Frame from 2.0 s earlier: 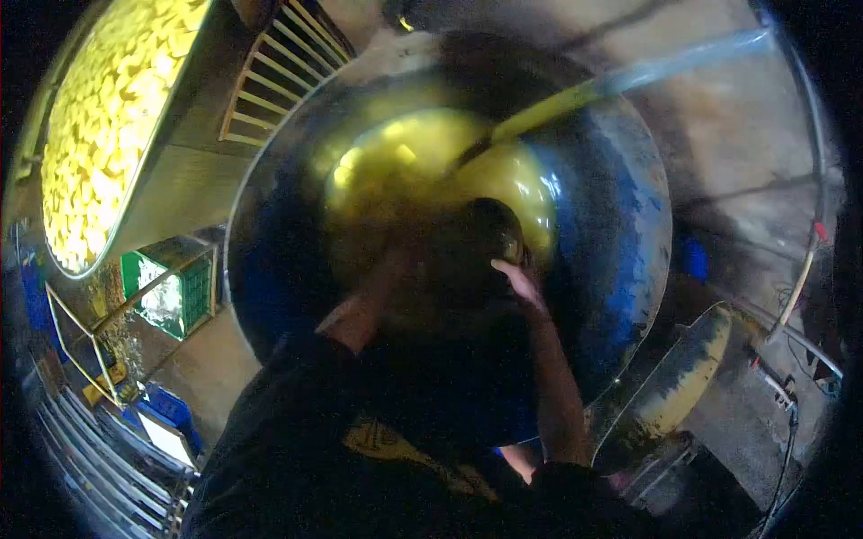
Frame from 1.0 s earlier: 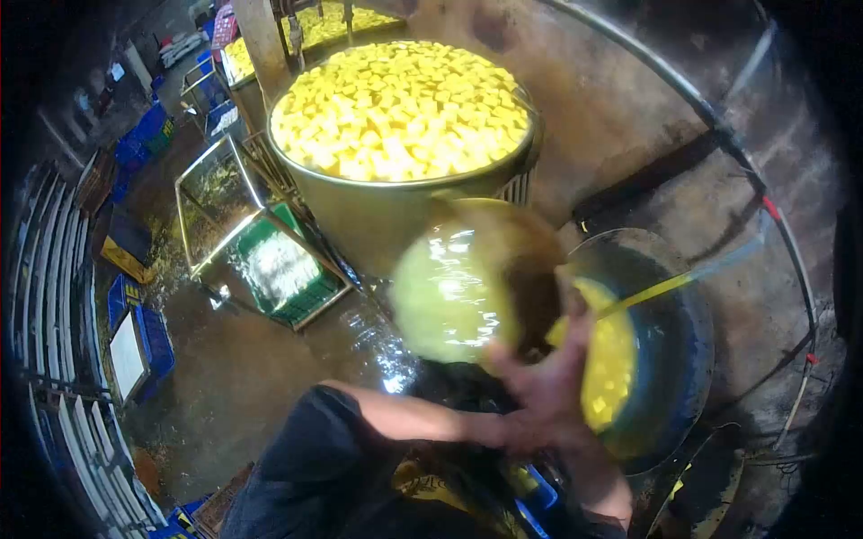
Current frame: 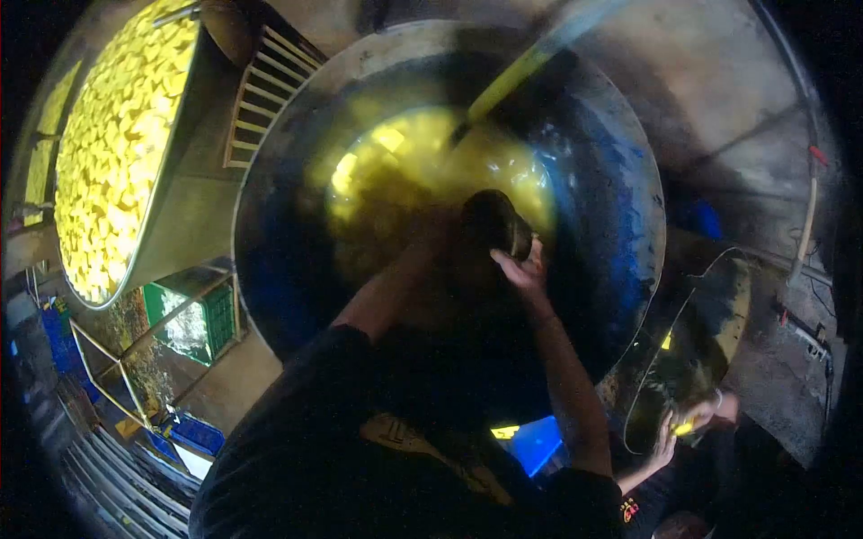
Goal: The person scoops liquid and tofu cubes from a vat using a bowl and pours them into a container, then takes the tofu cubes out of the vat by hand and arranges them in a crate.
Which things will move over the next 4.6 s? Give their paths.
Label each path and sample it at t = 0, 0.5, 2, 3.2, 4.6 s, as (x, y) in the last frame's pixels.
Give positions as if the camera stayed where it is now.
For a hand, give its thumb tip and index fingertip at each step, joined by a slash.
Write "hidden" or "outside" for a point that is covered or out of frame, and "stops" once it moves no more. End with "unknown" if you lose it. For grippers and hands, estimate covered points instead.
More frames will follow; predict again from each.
brass-colored bowl: (496, 226) (488, 233) (280, 411) (486, 230) (424, 290)
left hand: (457, 225)/(456, 211) (447, 234)/(445, 219) (330, 443)/(330, 448) (437, 226)/(438, 214) (424, 429)/(430, 403)
right hand: (494, 252)/(534, 234) (506, 244)/(521, 235) (320, 443)/(356, 445) (497, 249)/(503, 235) (412, 349)/(504, 290)

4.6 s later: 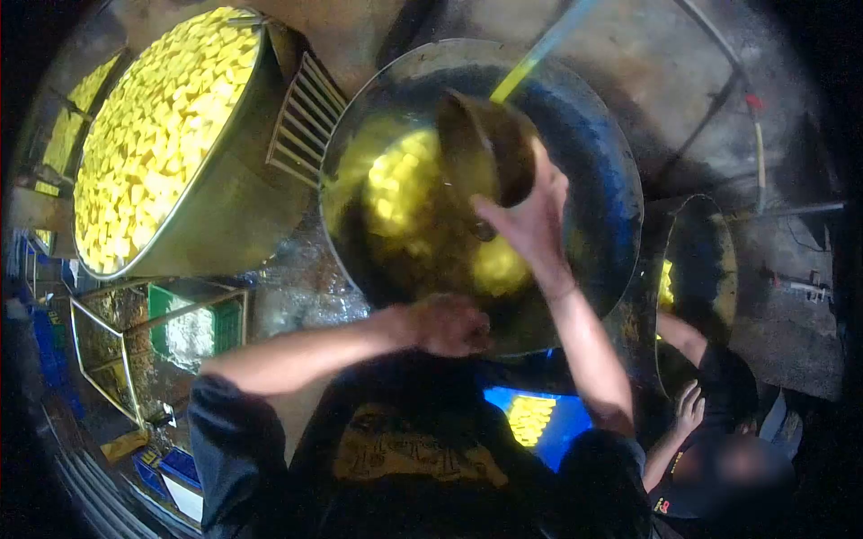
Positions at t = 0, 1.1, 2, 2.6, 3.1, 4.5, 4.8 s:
brass-colored bowl: (488, 151) (492, 196) (252, 291) (521, 190) (508, 196) (334, 200) (153, 375)
left hand: (478, 341)/(478, 322) (449, 218)/(445, 210) (470, 383)/(471, 350) (484, 254)/(487, 249) (484, 189)/(480, 183) (468, 388)/(478, 345) (459, 388)/(466, 365)
right hand: (478, 207)/(537, 146) (505, 201)/(523, 194) (287, 340)/(302, 210) (517, 200)/(557, 171) (510, 207)/(534, 199) (390, 233)/(421, 151) (203, 403)/(150, 388)

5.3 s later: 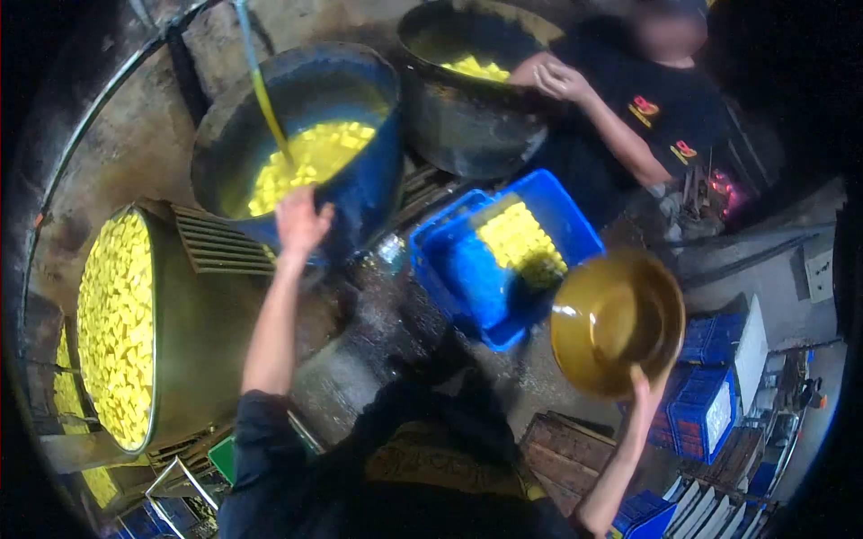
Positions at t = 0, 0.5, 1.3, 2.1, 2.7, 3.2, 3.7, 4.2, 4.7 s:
brass-colored bowl: (616, 323) (690, 387) (674, 179) hidden hidden hidden hidden hidden hidden
left hand: (328, 206)/(312, 184) (452, 344)/(437, 328) (620, 291)/(608, 290) (648, 341)/(641, 346) (570, 430)/(554, 435) (418, 422)/(395, 422) (327, 211)/(299, 169) (344, 189)/(338, 182) (335, 188)/(333, 187)
right hand: (634, 369)/(665, 343) (696, 407)/(689, 404) (687, 185)/(678, 184) (654, 319)/(640, 317) (597, 377)/(584, 375) (391, 448)/(368, 439) (363, 166)/(386, 155) (367, 120)/(394, 112) (327, 128)/(321, 122)

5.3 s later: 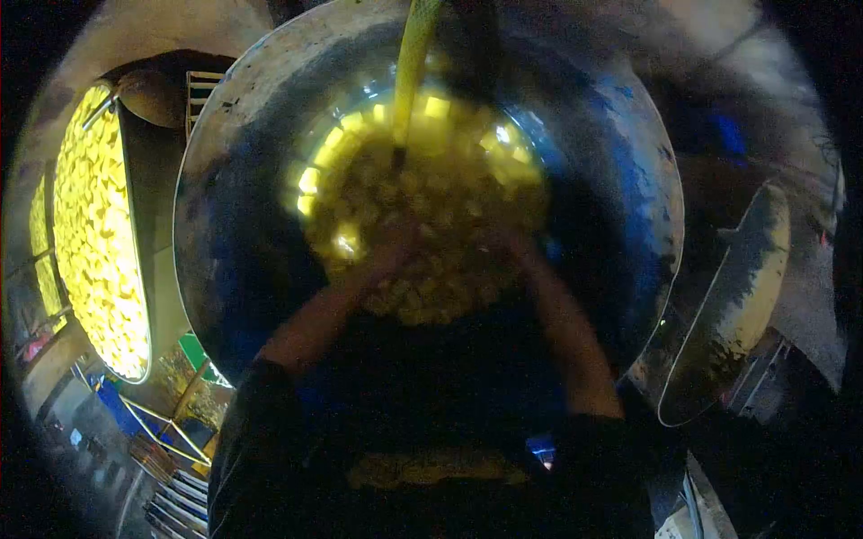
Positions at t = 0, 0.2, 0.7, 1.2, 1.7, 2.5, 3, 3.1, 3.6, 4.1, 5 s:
stack of yellow tofu cubes: hidden hidden (419, 204) (435, 185) (418, 192) (619, 458) (506, 393) (498, 378) hidden hidden hidden
left hand: (427, 235)/(425, 227) (447, 191)/(449, 183) (425, 210)/(424, 190) (438, 186)/(435, 170) (404, 181)/(420, 175) (654, 387)/(651, 416) (587, 424)/(628, 411) (586, 419)/(629, 407) (549, 314)/(556, 277) (433, 293)/(438, 276) (421, 215)/(423, 201)
right hand: (482, 227)/(480, 219) (462, 176)/(458, 169) (448, 175)/(447, 158) (418, 185)/(433, 156) (474, 147)/(475, 139) (595, 492)/(635, 437) (515, 391)/(509, 381) (504, 373)/(499, 368) (515, 388)/(521, 386) (484, 285)/(483, 257) (453, 174)/(465, 159)

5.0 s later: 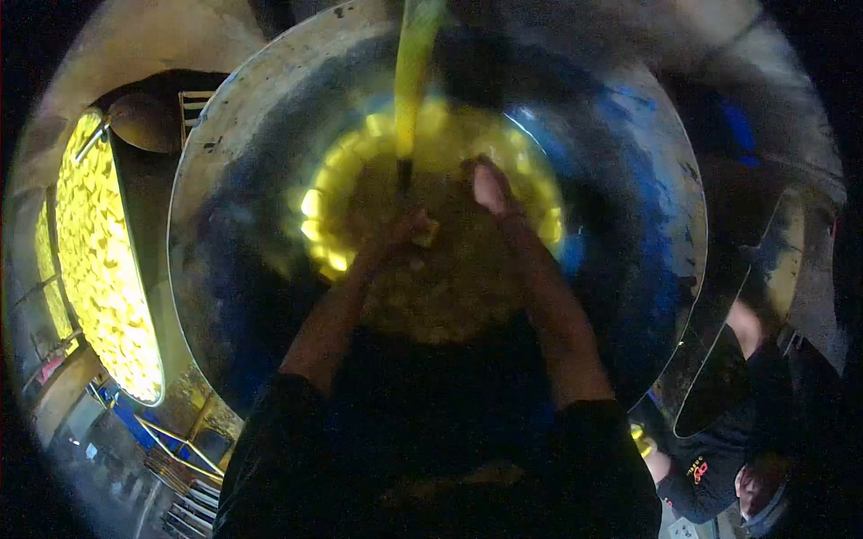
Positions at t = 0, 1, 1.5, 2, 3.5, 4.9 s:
stack of yellow tofu cubes: (425, 232) (409, 235) (452, 221) (606, 424) (497, 419) (497, 419)
left hand: (430, 234)/(431, 219) (402, 231)/(404, 217) (415, 203)/(443, 200) (660, 439)/(672, 423) (423, 320)/(430, 297) (393, 206)/(399, 199)
right hand: (462, 188)/(473, 171) (419, 177)/(420, 164) (453, 271)/(457, 239) (596, 506)/(639, 464) (573, 463)/(591, 446) (449, 212)/(451, 199)

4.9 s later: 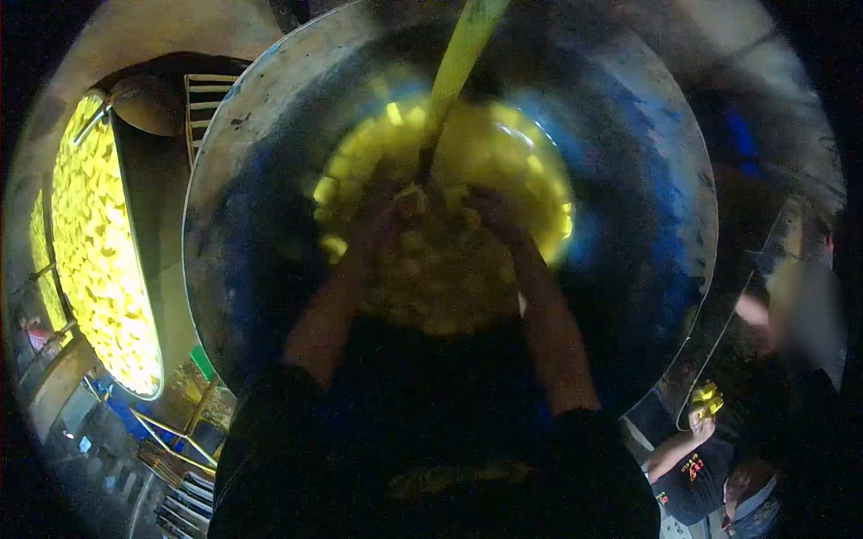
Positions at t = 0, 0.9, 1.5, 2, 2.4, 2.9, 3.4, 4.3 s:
stack of yellow tofu cubes: (410, 202) (450, 226) (483, 241) (646, 490) (531, 417) (500, 393) (516, 429) hidden
left hand: (410, 196)/(415, 189) (423, 213)/(446, 206) (434, 190)/(472, 187) (668, 439)/(675, 411) (597, 441)/(638, 427) (596, 435)/(636, 420) (568, 359)/(579, 331) (469, 248)/(471, 247)
right hand: (464, 205)/(465, 191) (496, 198)/(508, 176) (497, 278)/(504, 240) (617, 504)/(650, 472) (547, 417)/(537, 405) (498, 386)/(501, 382) (540, 416)/(546, 407) (494, 271)/(499, 260)

